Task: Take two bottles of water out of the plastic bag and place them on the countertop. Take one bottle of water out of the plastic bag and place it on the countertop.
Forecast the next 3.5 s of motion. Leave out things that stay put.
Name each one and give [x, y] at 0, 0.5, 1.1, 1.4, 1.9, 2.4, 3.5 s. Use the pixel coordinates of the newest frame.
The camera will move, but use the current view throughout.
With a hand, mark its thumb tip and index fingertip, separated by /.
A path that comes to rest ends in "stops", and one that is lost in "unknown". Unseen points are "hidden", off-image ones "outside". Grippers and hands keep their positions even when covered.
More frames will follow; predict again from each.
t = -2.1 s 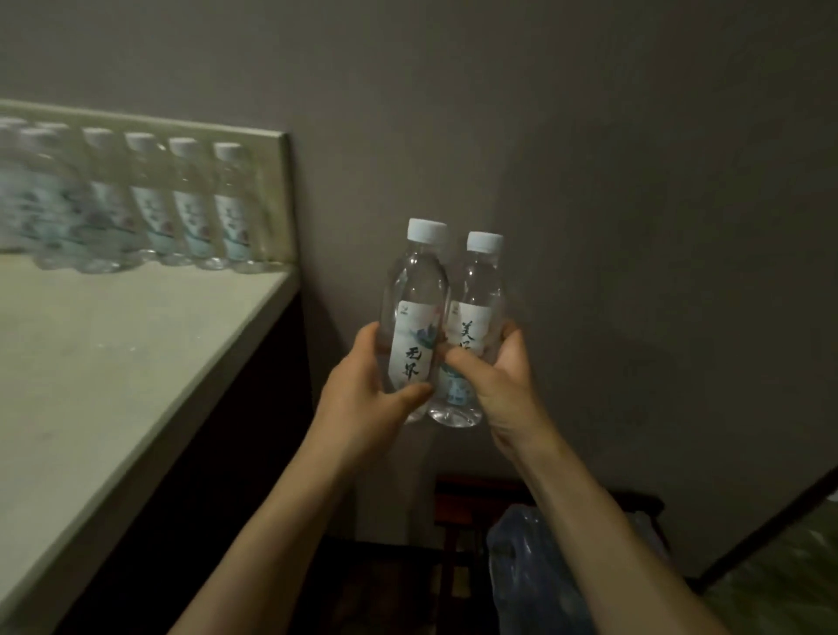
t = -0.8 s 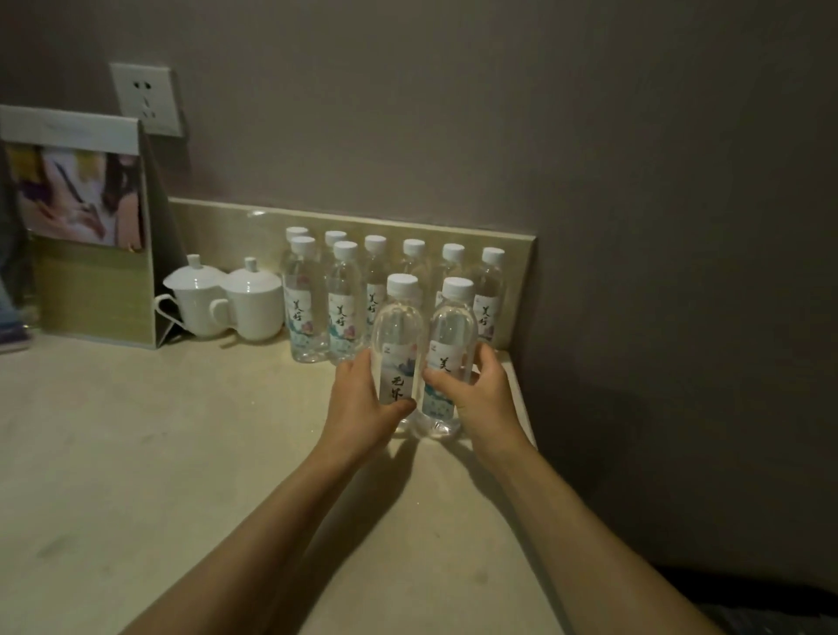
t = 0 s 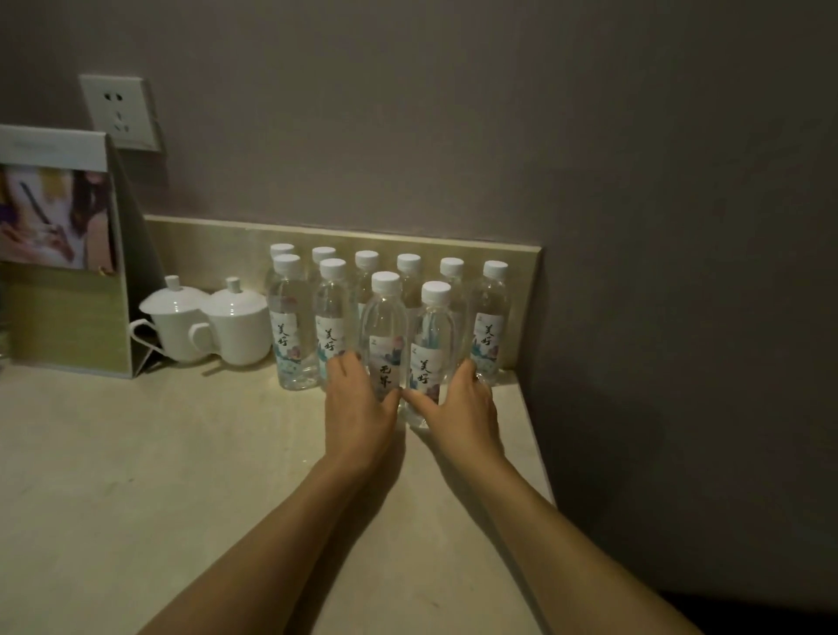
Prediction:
clear water bottle with white cap: [384, 343] [380, 334] [380, 328] [380, 328] [379, 327] [378, 327] hidden
clear water bottle with white cap: [431, 352] [417, 338] [414, 333] [417, 330] [417, 329] [417, 327] [540, 388]
left hand: [400, 386]/[368, 357] [390, 375]/[362, 349] [387, 368]/[352, 321] [388, 367]/[351, 317] [391, 367]/[351, 302] [393, 366]/[351, 299] outside
right hand: [403, 386]/[454, 363] [398, 374]/[447, 356] [399, 370]/[446, 350] [403, 367]/[446, 347] [406, 366]/[445, 349] [404, 363]/[449, 347] outside

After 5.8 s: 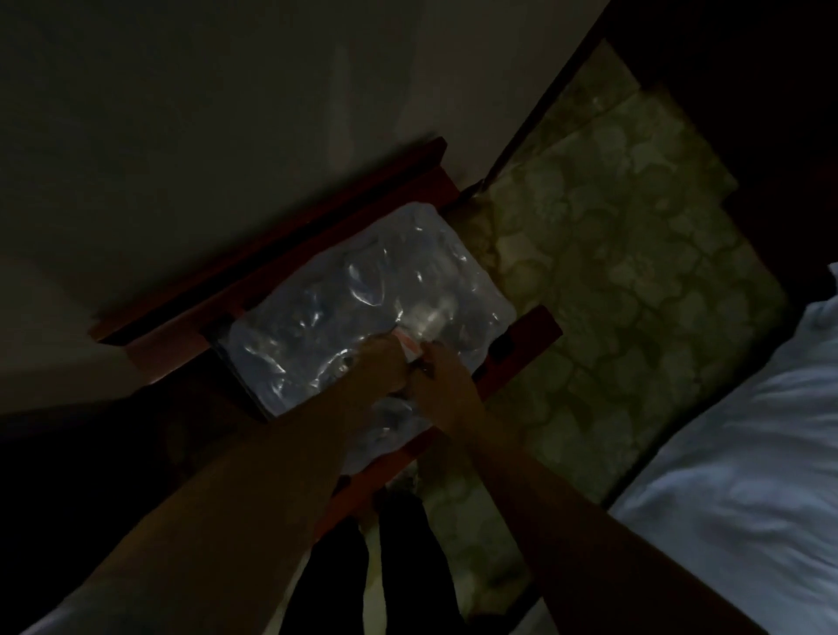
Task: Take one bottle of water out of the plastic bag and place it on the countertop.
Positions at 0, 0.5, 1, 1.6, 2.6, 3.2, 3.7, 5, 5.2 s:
right hand: [415, 367]/[408, 357] [391, 386]/[395, 334] [308, 331]/[401, 247] unknown

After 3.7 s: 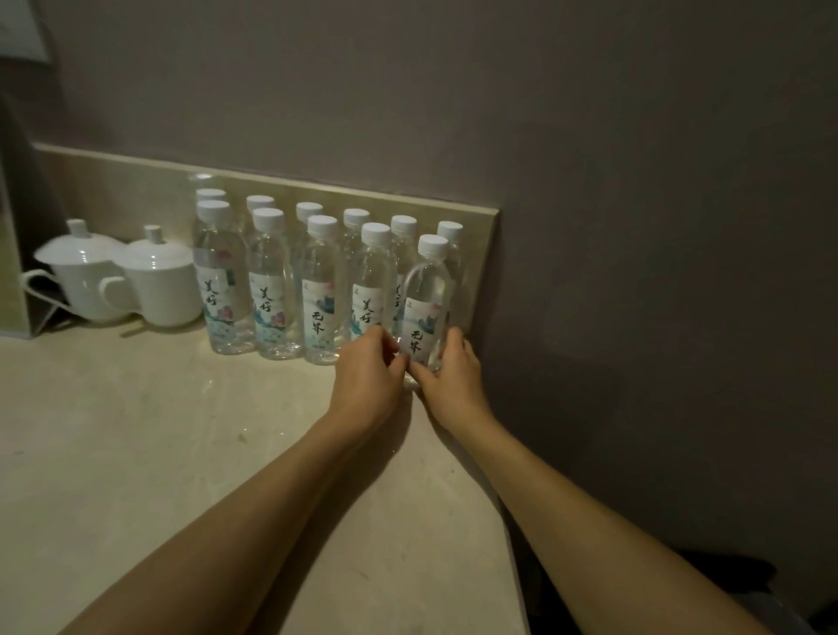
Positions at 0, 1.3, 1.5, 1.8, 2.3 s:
right hand: [406, 360]/[433, 338] [414, 352]/[439, 327] stops

